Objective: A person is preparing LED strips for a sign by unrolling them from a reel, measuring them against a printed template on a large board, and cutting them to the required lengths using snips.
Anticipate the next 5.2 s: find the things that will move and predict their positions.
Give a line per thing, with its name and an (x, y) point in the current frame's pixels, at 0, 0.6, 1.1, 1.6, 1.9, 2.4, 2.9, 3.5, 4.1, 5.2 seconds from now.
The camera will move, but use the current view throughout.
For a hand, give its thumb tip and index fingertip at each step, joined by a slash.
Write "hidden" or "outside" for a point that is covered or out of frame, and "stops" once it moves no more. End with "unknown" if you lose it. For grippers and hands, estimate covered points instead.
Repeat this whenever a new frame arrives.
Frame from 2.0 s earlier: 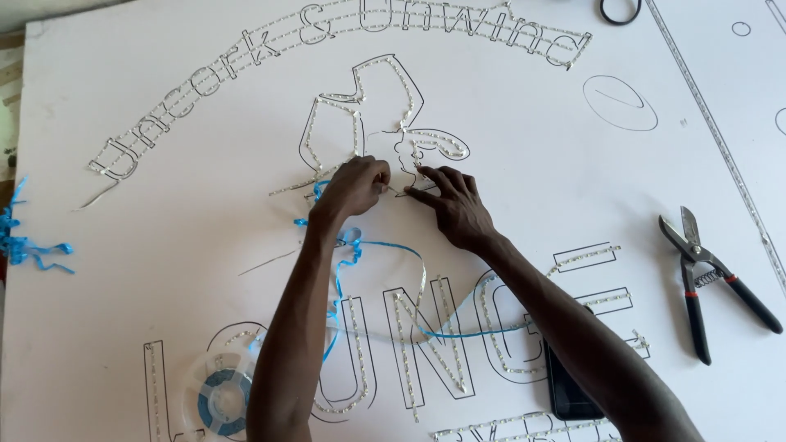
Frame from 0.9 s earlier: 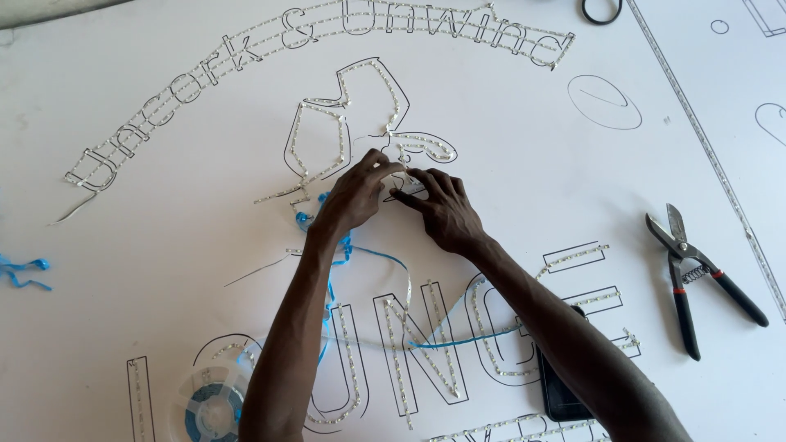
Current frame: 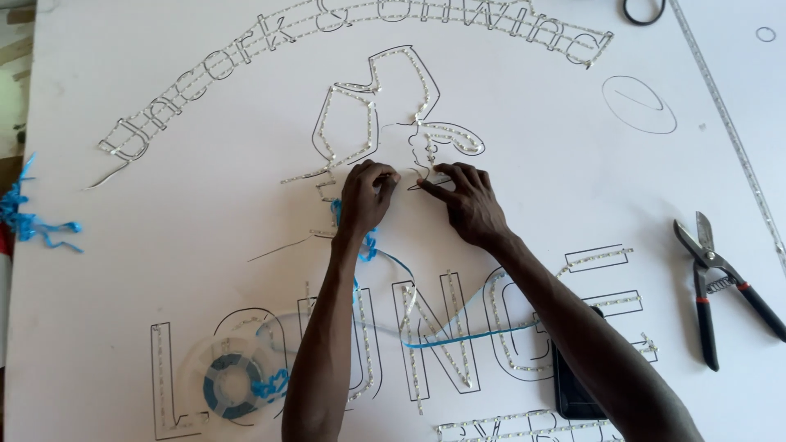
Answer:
left hand: (397, 174)/(396, 179) (386, 181)/(383, 167) (411, 162)/(381, 131) (407, 171)/(395, 164) (413, 167)/(405, 167) (420, 167)/(411, 167) (412, 173)/(417, 140) (423, 155)/(417, 163) (428, 153)/(418, 163) (418, 180)/(417, 160)
right hand: (451, 199)/(421, 186) (457, 195)/(434, 175) (457, 195)/(436, 179) (457, 195)/(437, 179) (456, 194)/(437, 179) (457, 194)/(437, 179) (457, 195)/(438, 179) (455, 196)/(428, 176) (451, 200)/(425, 187) (451, 189)/(438, 174)

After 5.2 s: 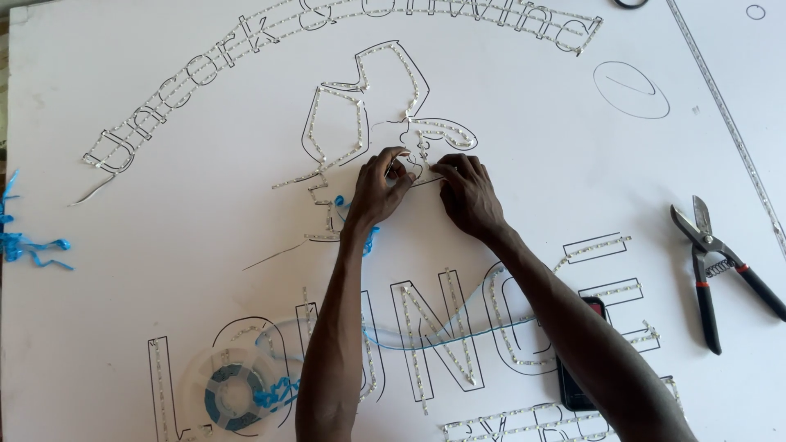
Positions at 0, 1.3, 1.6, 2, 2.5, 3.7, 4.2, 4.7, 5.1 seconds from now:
white LED strip with blue backing: (372, 241) (368, 243) (368, 242) (367, 243) (365, 237) (370, 234) (374, 225) (380, 214) (375, 198)
left hand: (412, 176)/(410, 155) (407, 185)/(416, 151) (405, 185)/(414, 155) (407, 184)/(416, 162) (413, 160)/(416, 156) (420, 154)/(414, 157) (407, 150)/(406, 145) (394, 131)/(397, 130) (373, 111)/(372, 112)
right hand: (445, 183)/(432, 168) (419, 173)/(423, 172) (420, 174)/(425, 172) (421, 175)/(426, 172) (422, 175)/(429, 162) (424, 173)/(425, 169) (430, 177)/(425, 173) (432, 180)/(416, 160) (428, 179)/(415, 161)

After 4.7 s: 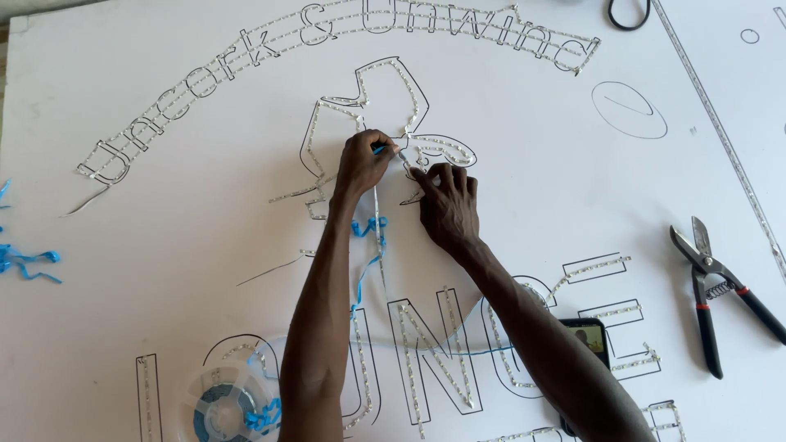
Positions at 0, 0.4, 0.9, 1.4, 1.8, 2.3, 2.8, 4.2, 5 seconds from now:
white LED strip with blue backing: (378, 231) (373, 215) (291, 239) (294, 220) stops
left hand: (393, 148)/(396, 147) (372, 128)/(371, 130) (364, 150)/(371, 125) (401, 146)/(403, 140) (403, 145)/(407, 136) (411, 135)/(411, 140) (412, 135)/(413, 137) (402, 137)/(408, 139) (401, 135)/(405, 137)
right hand: (431, 197)/(415, 177) (427, 197)/(414, 179) (425, 196)/(412, 175) (423, 193)/(409, 174) (413, 186)/(408, 165) (405, 179)/(405, 157) (401, 179)/(403, 156) (407, 154)/(419, 141) (418, 152)/(411, 145)

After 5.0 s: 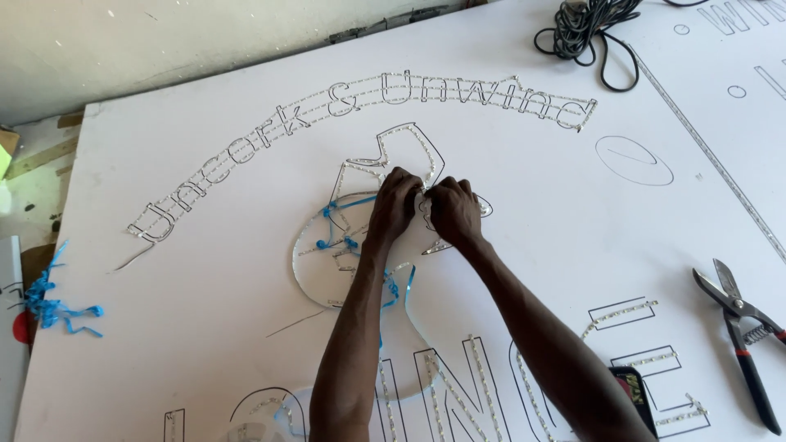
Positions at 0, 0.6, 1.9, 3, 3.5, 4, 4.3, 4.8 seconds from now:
left hand: (418, 190)/(422, 191) (409, 190)/(417, 184) (410, 185)/(396, 193) (405, 179)/(396, 190) (402, 187)/(398, 191) (402, 186)/(399, 191) (402, 188)/(399, 192) (395, 193)/(386, 201)
right hand: (434, 204)/(427, 198) (421, 198)/(425, 196) (417, 196)/(417, 196) (412, 201)/(409, 183) (425, 189)/(420, 184) (423, 198)/(419, 194) (425, 200)/(421, 199) (430, 215)/(413, 198)

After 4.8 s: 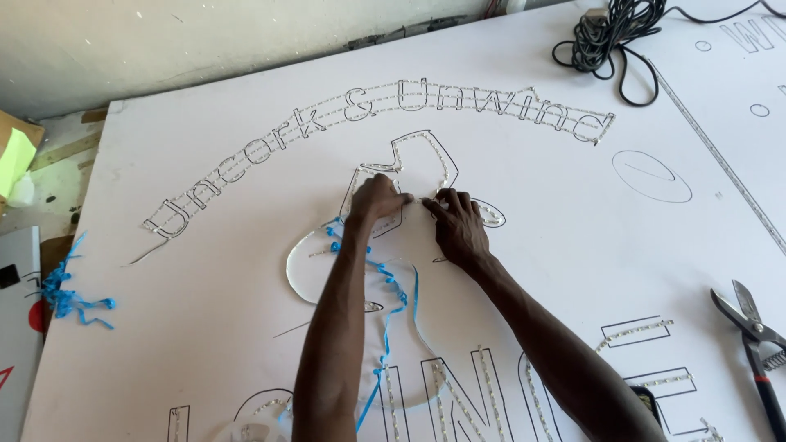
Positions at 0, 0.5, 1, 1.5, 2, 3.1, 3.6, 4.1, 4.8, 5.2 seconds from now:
metal snips with black and red handles: (759, 340) (759, 340) (759, 340) (759, 340) (759, 340) (429, 247) (448, 234) (442, 254) (423, 250) (420, 248)
white LED strip with blue backing: (318, 273) (346, 258) (321, 263) (326, 266) (330, 262) (330, 262) (322, 263) stops
left hand: (408, 199)/(399, 206) (369, 191)/(364, 196) (384, 207)/(391, 192) (398, 212)/(402, 203) (550, 321)/(553, 307) (423, 253)/(433, 237) (389, 201)/(386, 200) (391, 202)/(398, 199) stops
right hand: (443, 222)/(427, 205) (440, 223)/(421, 204) (441, 220)/(417, 203) (440, 220)/(416, 203) (660, 338)/(693, 314) (442, 286)/(451, 254) (463, 280)/(459, 260) (446, 256)/(445, 279) (421, 246)/(424, 262) (422, 237)/(419, 258)

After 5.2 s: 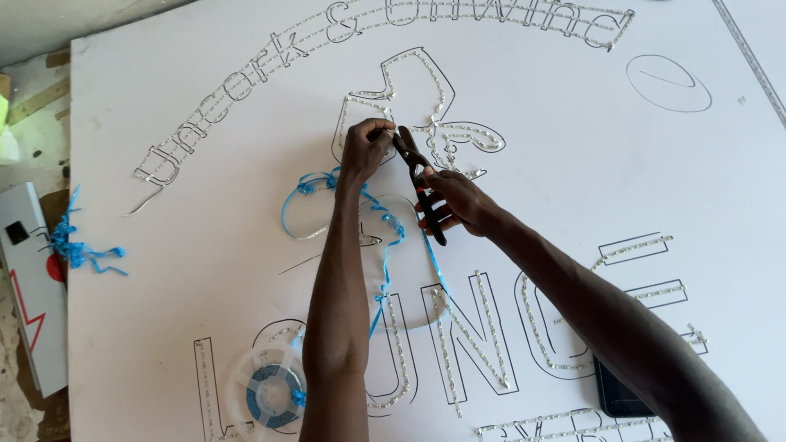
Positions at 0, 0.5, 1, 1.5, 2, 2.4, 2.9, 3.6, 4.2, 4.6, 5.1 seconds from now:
metal snips with black and red handles: (420, 179) (419, 177) (420, 177) (419, 176) (470, 139) (488, 137) (490, 136) (475, 260) (464, 423) outside (660, 365)
white LED strip with blue backing: (322, 206) (322, 209) (322, 209) (323, 210) (323, 213) (325, 216) (329, 214) (369, 248) (360, 331) (373, 365) (418, 340)
left hand: (390, 137)/(397, 130) (391, 135)/(398, 126) (391, 134)/(397, 125) (389, 133)/(396, 124) (385, 128)/(396, 119) (392, 134)/(402, 132) (400, 154)/(402, 150) (394, 314)/(398, 303) outside/(381, 439) outside outside/(527, 438)
right hand: (422, 167)/(420, 190) (420, 163)/(417, 186) (419, 163)/(419, 187) (418, 168)/(420, 187) (457, 165)/(473, 155) (473, 166)/(490, 151) (476, 166)/(491, 151) (480, 300)/(477, 273) outside/(463, 430) outside (668, 424)/(652, 384)

